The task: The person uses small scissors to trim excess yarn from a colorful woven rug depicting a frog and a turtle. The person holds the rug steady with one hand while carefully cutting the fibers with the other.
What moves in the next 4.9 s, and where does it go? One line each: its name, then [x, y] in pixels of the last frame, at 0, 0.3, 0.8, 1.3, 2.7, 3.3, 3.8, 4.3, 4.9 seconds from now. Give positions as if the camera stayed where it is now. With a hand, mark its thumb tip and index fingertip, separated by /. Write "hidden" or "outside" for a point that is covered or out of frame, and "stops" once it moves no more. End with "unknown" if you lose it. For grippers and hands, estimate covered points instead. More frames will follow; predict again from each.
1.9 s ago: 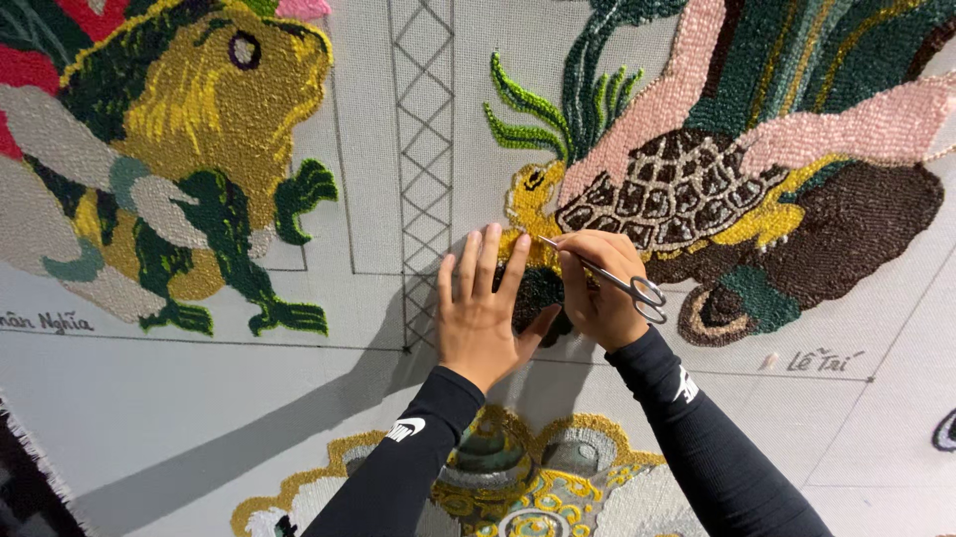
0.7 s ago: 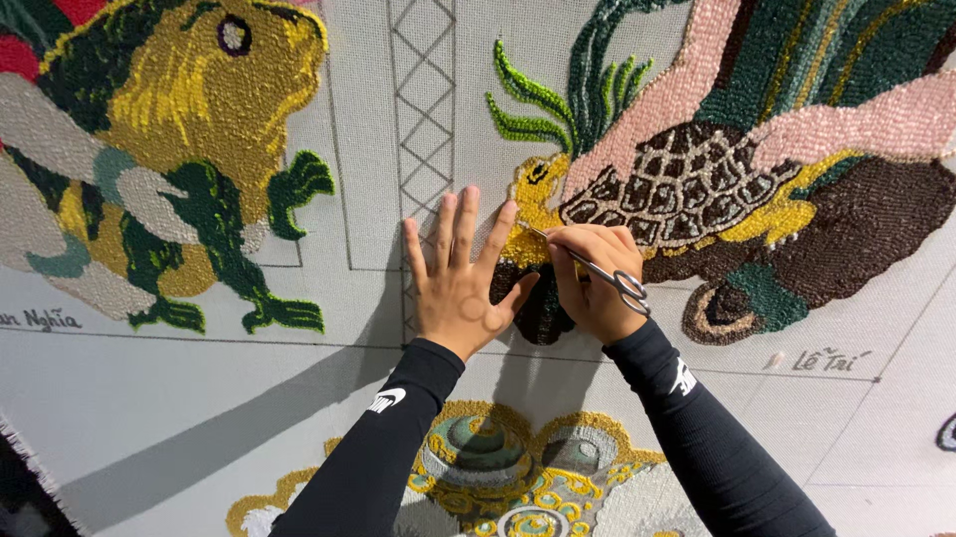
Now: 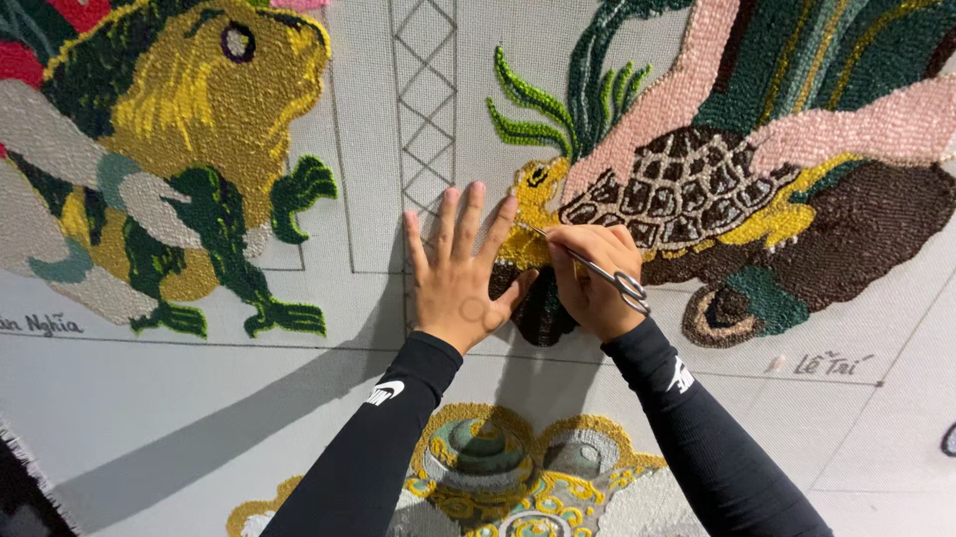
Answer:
small silver scissors: [593, 267] [587, 258] [592, 258] [584, 258] [635, 270] [607, 267] [602, 262] stops
left hand: [531, 275]/[512, 200] [528, 273]/[512, 198] [530, 274]/[517, 199] [523, 276]/[517, 200] [534, 274]/[540, 220] [529, 286]/[547, 240] stops
right hand: [556, 241]/[554, 237] [551, 232]/[550, 229] [554, 234]/[551, 230] [546, 233]/[546, 228] [592, 241]/[593, 234] [568, 243]/[566, 235] [564, 240]/[561, 232] stops

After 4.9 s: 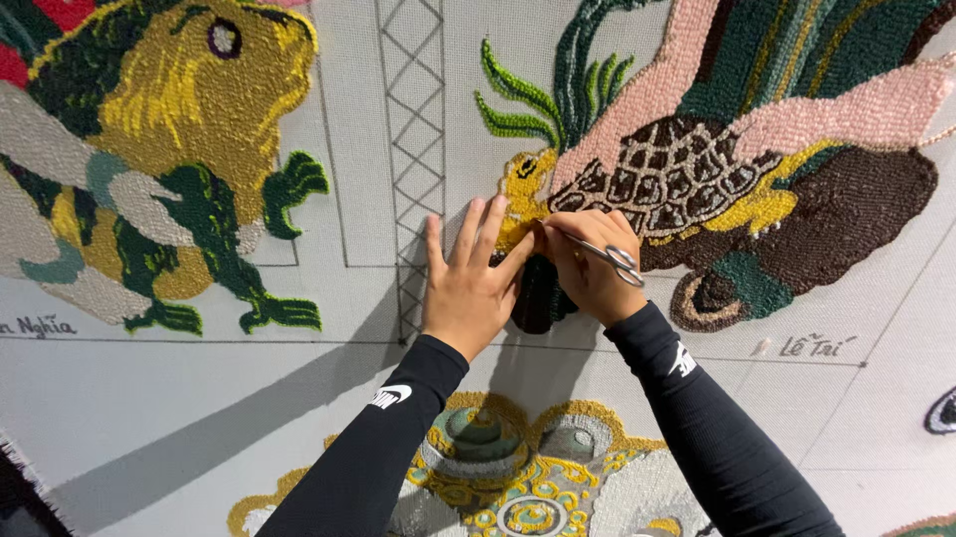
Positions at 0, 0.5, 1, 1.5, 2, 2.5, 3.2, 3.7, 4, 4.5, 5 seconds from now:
small silver scissors: [595, 251] [586, 246] [605, 252] [589, 246] [589, 250] [638, 244] [609, 251] [599, 253] [600, 256] [599, 257] [594, 262]
left hand: [518, 278]/[533, 235] [510, 287]/[530, 233] [521, 280]/[535, 236] [514, 284]/[529, 239] [515, 286]/[530, 241] [522, 289]/[556, 236] [529, 285]/[548, 243] [520, 297]/[534, 258] [527, 287]/[534, 260] stops
right hand: [553, 229]/[551, 224] [547, 229]/[548, 223] [560, 228]/[560, 222] [548, 226]/[547, 220] [547, 228]/[547, 220] [598, 236]/[600, 223] [570, 241]/[566, 223] [561, 234]/[560, 225] [559, 239]/[561, 230] stops

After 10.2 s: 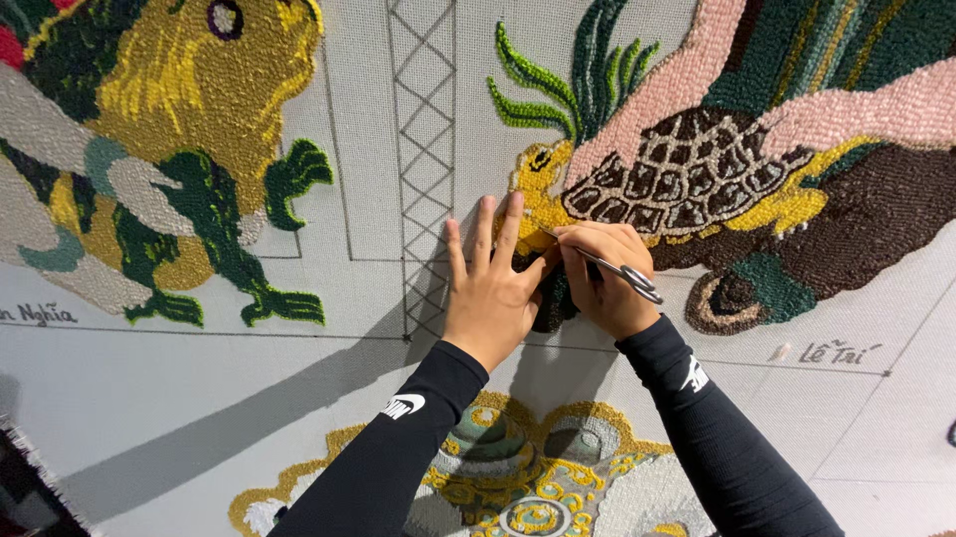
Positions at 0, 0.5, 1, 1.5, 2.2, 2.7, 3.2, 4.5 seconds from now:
small silver scissors: [605, 264] [605, 266] [606, 262] [600, 263] [635, 262] [620, 265] [608, 259] [616, 263]
left hand: [527, 300]/[541, 266] [527, 298]/[544, 263] [530, 298]/[545, 260] [533, 292]/[556, 248] [540, 296]/[563, 241] [537, 287]/[558, 244] [536, 290]/[546, 257] [536, 292]/[551, 252]
right hand: [565, 241]/[566, 235] [563, 241]/[563, 233] [569, 240]/[566, 233] [562, 241]/[560, 233] [597, 237]/[599, 227] [582, 240]/[584, 231] [567, 235]/[566, 227] [575, 241]/[576, 234]

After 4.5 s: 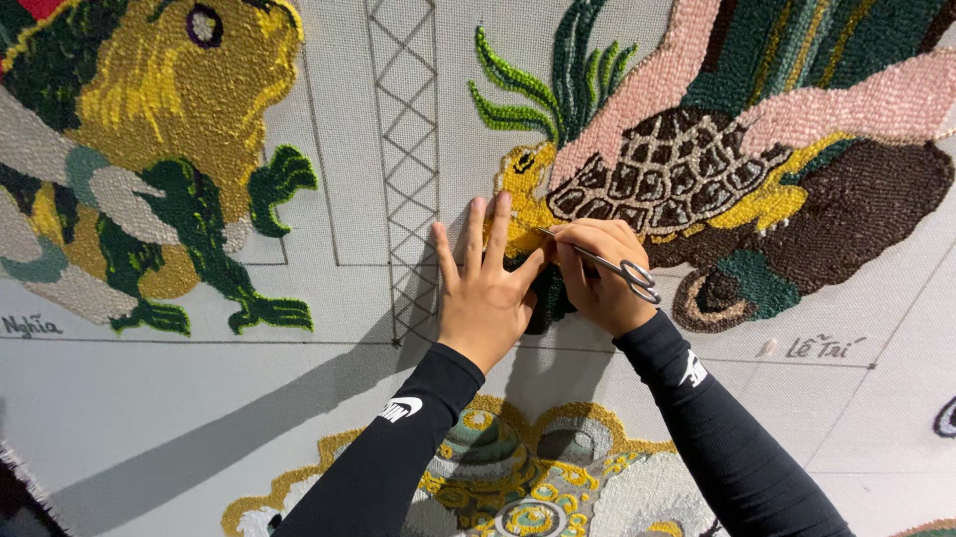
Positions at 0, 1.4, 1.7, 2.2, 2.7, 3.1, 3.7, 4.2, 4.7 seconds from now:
left hand: [526, 293]/[540, 252] [527, 287]/[540, 252] [525, 287]/[540, 251] [524, 286]/[537, 252] [530, 288]/[540, 255] [526, 295]/[540, 258] [527, 292]/[541, 254] [520, 294]/[539, 253] [523, 293]/[529, 269]

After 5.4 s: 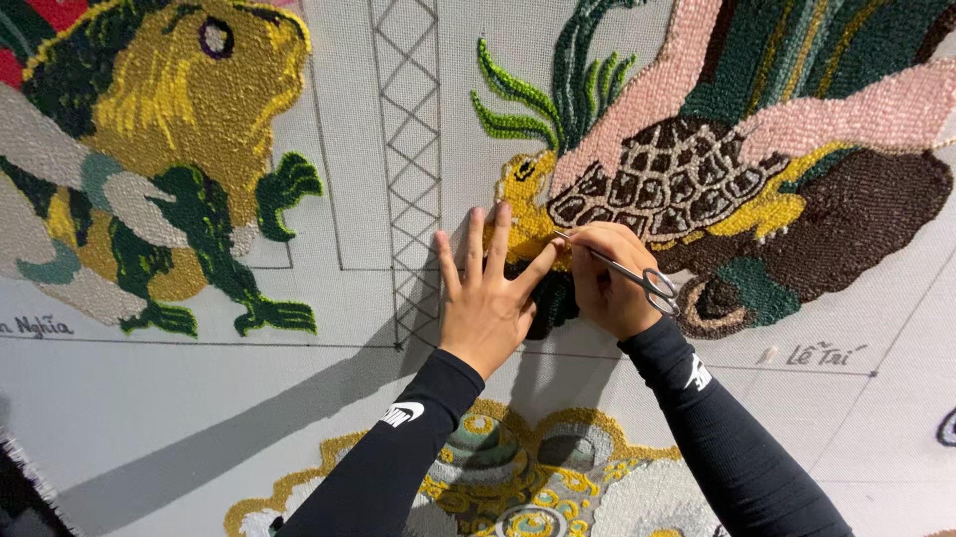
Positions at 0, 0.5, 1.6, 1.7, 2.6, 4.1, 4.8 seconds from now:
left hand: [535, 302]/[557, 244] [527, 297]/[547, 251] [531, 298]/[547, 257] [531, 298]/[547, 257] [531, 296]/[546, 257] [529, 297]/[539, 264] [529, 294]/[541, 256]

